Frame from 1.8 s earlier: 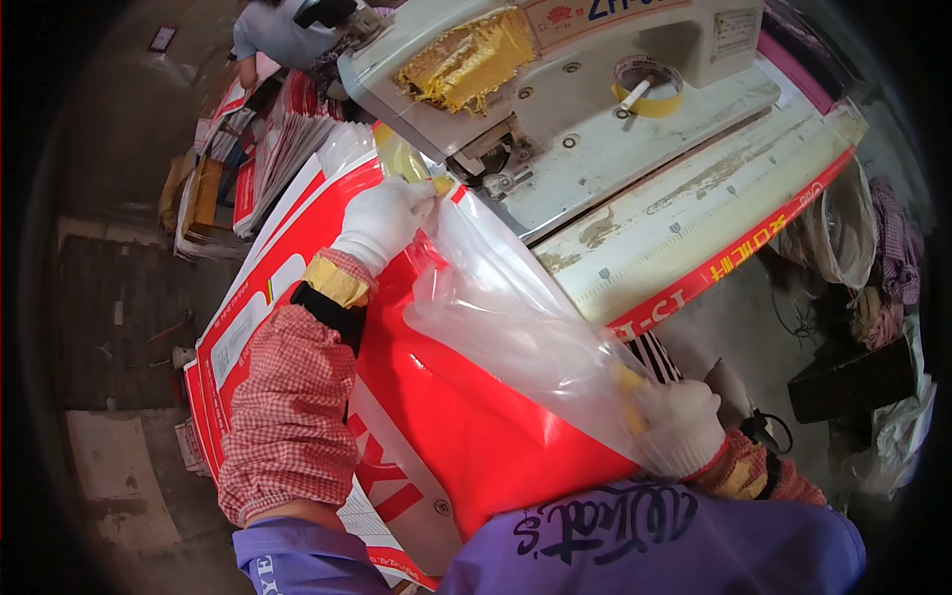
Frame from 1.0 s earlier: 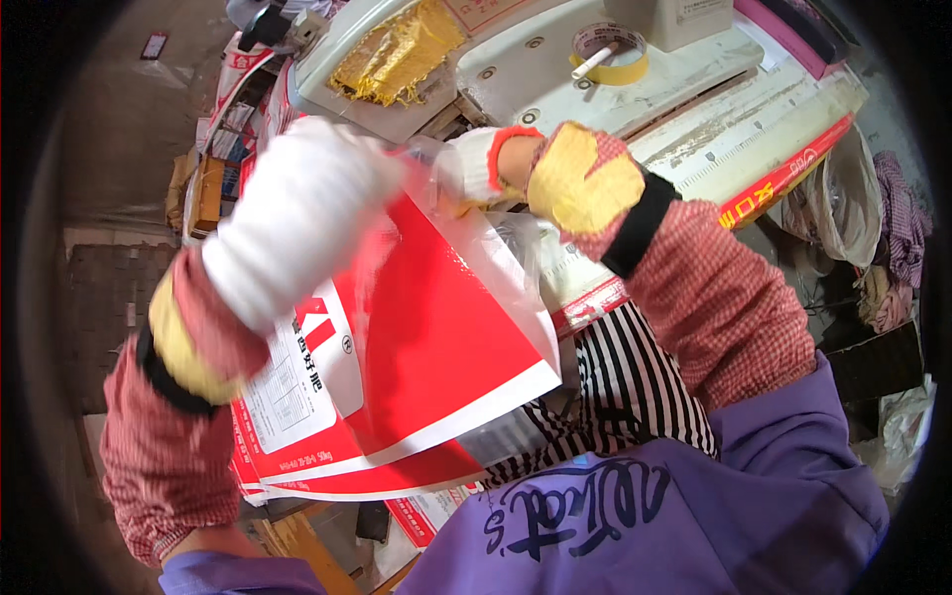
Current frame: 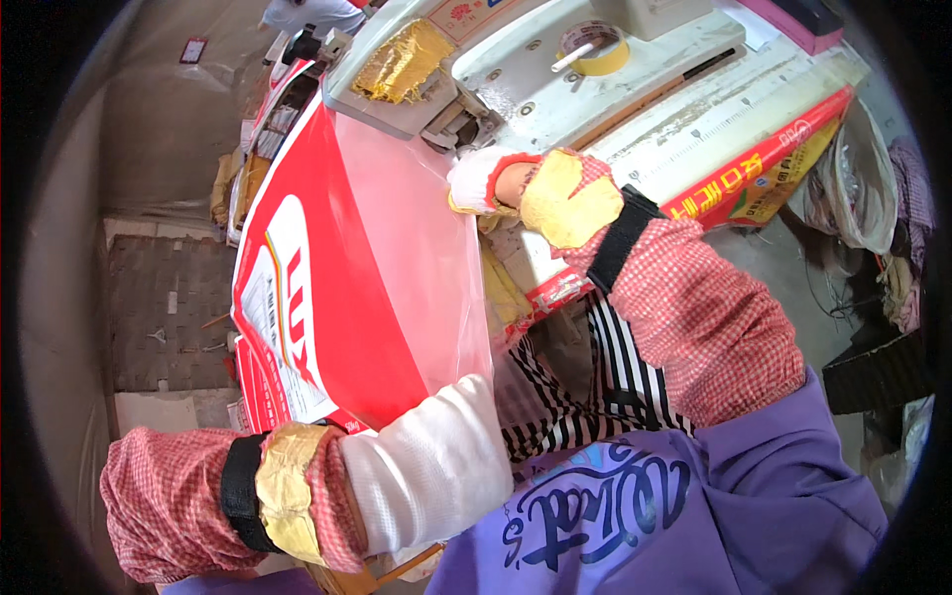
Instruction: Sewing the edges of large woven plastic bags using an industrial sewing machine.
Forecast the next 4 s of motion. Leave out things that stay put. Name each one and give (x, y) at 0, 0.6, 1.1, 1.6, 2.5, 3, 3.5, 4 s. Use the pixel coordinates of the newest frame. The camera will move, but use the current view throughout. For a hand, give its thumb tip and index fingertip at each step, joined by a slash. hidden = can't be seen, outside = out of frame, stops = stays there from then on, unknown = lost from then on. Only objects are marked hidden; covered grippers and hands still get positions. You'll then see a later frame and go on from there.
red and white woven bag with clear liner: (357, 283) (364, 258) (376, 254) (362, 221) (354, 258) (330, 227) (334, 187) (292, 251)
left hand: (450, 472)/(446, 447) (519, 459)/(512, 452) (350, 362)/(336, 343) (457, 377)/(452, 365) (498, 426)/(502, 404) (416, 362)/(427, 364) (441, 207)/(440, 208) (242, 394)/(223, 388)
right hand: (469, 199)/(475, 192) (483, 240)/(494, 234) (486, 214)/(492, 201) (466, 214)/(483, 207) (453, 191)/(465, 182) (507, 221)/(512, 220) (457, 206)/(455, 188) (392, 227)/(381, 212)

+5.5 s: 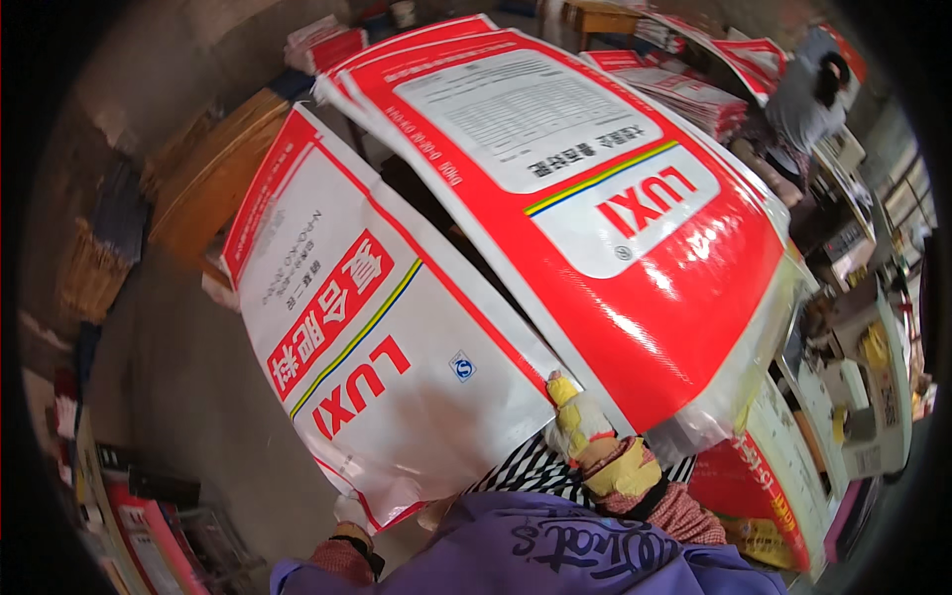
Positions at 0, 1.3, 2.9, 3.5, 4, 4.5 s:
red and white woven bag with clear liner: (372, 327) (536, 424) stops
red and white woven bag with clear liner: (595, 208) (631, 224) (645, 244) (590, 281) (646, 234) (662, 276)
left hand: (355, 492)/(357, 494) (436, 313)/(435, 297) (599, 470)/(602, 467) (748, 311)/(745, 311) (836, 185)/(835, 178) (882, 174)/(877, 160)
right hand: (546, 379)/(544, 386) (737, 406)/(710, 402) (759, 289)/(747, 287) (703, 324)/(692, 307) (644, 295)/(635, 275) (720, 407)/(714, 395)

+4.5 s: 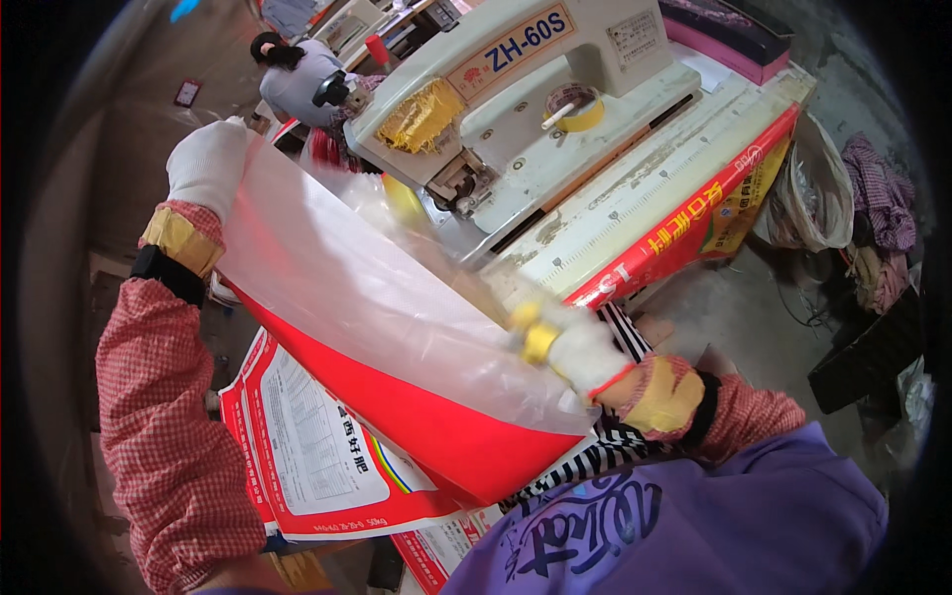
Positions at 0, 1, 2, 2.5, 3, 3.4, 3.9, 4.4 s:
red and white woven bag with clear liner: (394, 364) (405, 383) (464, 389) (427, 326) (379, 256) (410, 276) (395, 312) (364, 248)
left hand: (234, 141)/(231, 140) (303, 102)/(299, 100) (429, 222)/(434, 223) (344, 121)/(350, 110) (528, 332)/(551, 281) (454, 349)/(436, 352) (538, 497)/(529, 487) (500, 394)/(478, 378)
right hand: (518, 333)/(517, 319) (454, 358)/(455, 346) (582, 419)/(592, 367) (521, 287)/(519, 277) (513, 171)/(524, 172) (486, 252)/(479, 244) (499, 324)/(499, 313) (468, 272)/(478, 272)

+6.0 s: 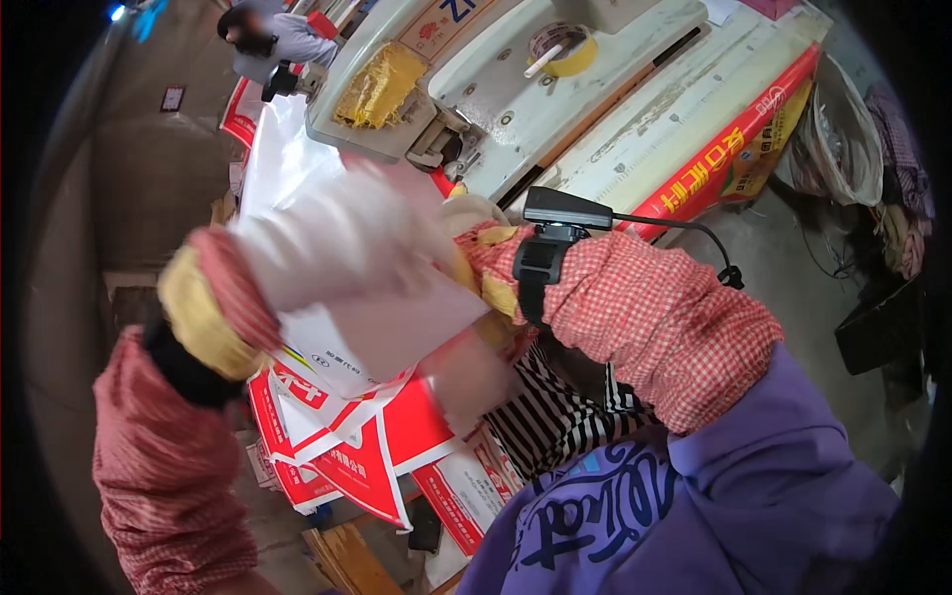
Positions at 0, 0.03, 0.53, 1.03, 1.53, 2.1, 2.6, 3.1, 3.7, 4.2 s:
red and white woven bag with clear liner: (357, 320) (370, 293) (303, 318) (248, 293) (235, 395) (313, 475) (387, 582) (442, 587) (416, 561) (416, 561)
red and white woven bag with clear liner: (416, 424) (416, 424) (416, 424) (416, 424) (416, 424) (416, 424) (416, 424) (416, 424) (416, 424) (294, 481)
left hand: (419, 279)/(428, 254) (359, 291)/(363, 265) (479, 376)/(471, 373) (360, 256)/(362, 252) (257, 524)/(224, 538) (347, 527)/(357, 518) (583, 560)/(586, 556) (630, 562)/(632, 557) (562, 539)/(557, 552) (425, 406)/(415, 405)
right hand: (350, 179)/(354, 167) (361, 194)/(366, 182) (467, 240)/(477, 233) (404, 289)/(394, 259) (327, 420)/(328, 408) (417, 287)/(411, 323) (486, 425)/(503, 412) (481, 433)/(493, 435) (488, 460)/(488, 454) (492, 486)/(503, 491)

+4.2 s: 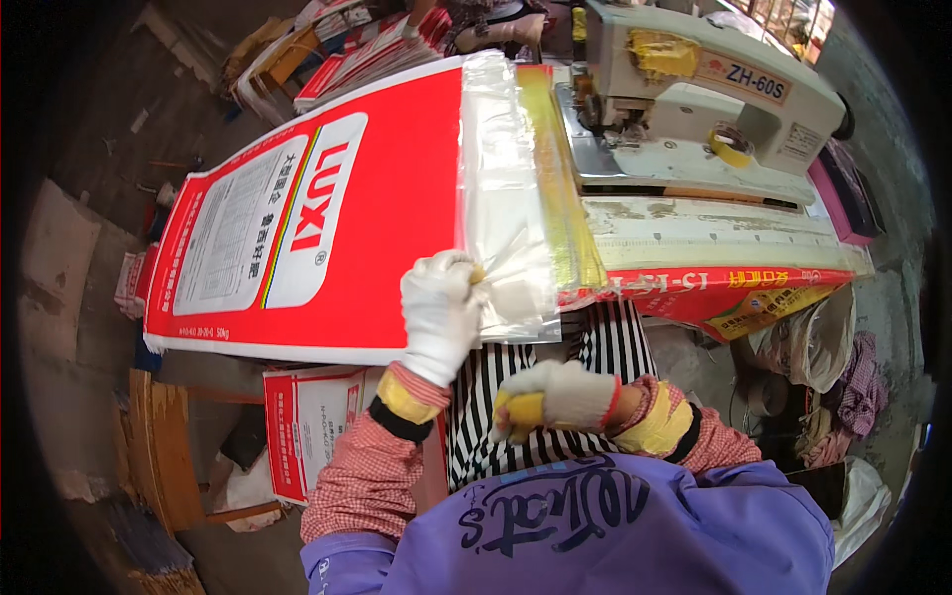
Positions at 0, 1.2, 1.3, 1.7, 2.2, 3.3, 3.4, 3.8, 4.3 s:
red and white woven bag with clear liner: (327, 223) (304, 224) (298, 226) (319, 257) (321, 312) (329, 224) (353, 214) (371, 253) (371, 268)
left hand: (484, 288)/(472, 279) (357, 179)/(352, 191) (361, 183)/(355, 191) (375, 406)/(369, 403) (459, 191)/(478, 165) outside outside outside outside
right hand: (506, 414)/(506, 427) (458, 203)/(466, 193) (411, 261)/(419, 251) (350, 300)/(358, 299) (417, 179)/(414, 169) (554, 365)/(566, 371) (507, 376)/(512, 367) (662, 270)/(688, 238) (585, 257)/(581, 240)

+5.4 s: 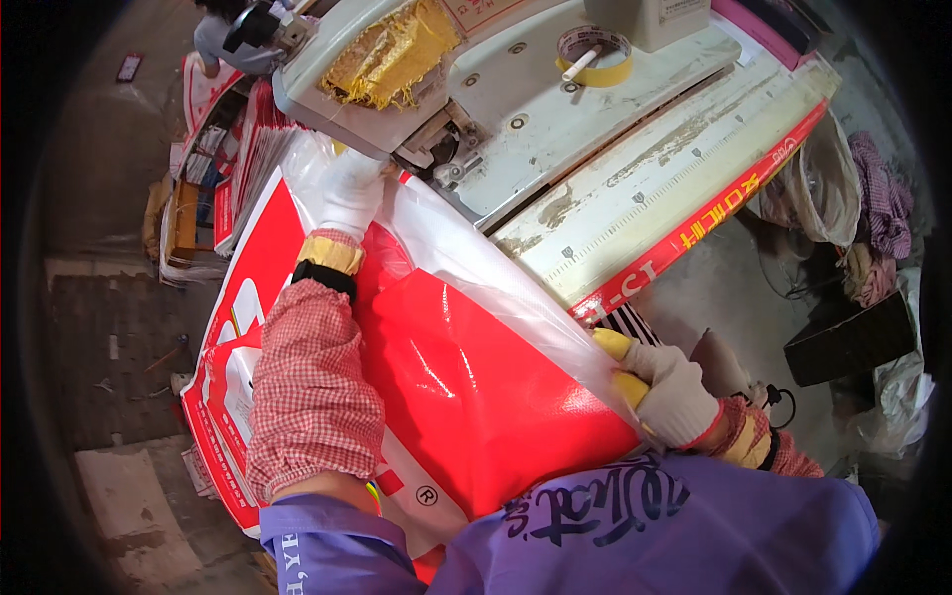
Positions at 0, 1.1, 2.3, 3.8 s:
red and white woven bag with clear liner: (461, 394) (450, 379) stops
left hand: (384, 162)/(388, 148) (370, 162)/(359, 158) (393, 179)/(389, 150) (384, 147)/(372, 131)

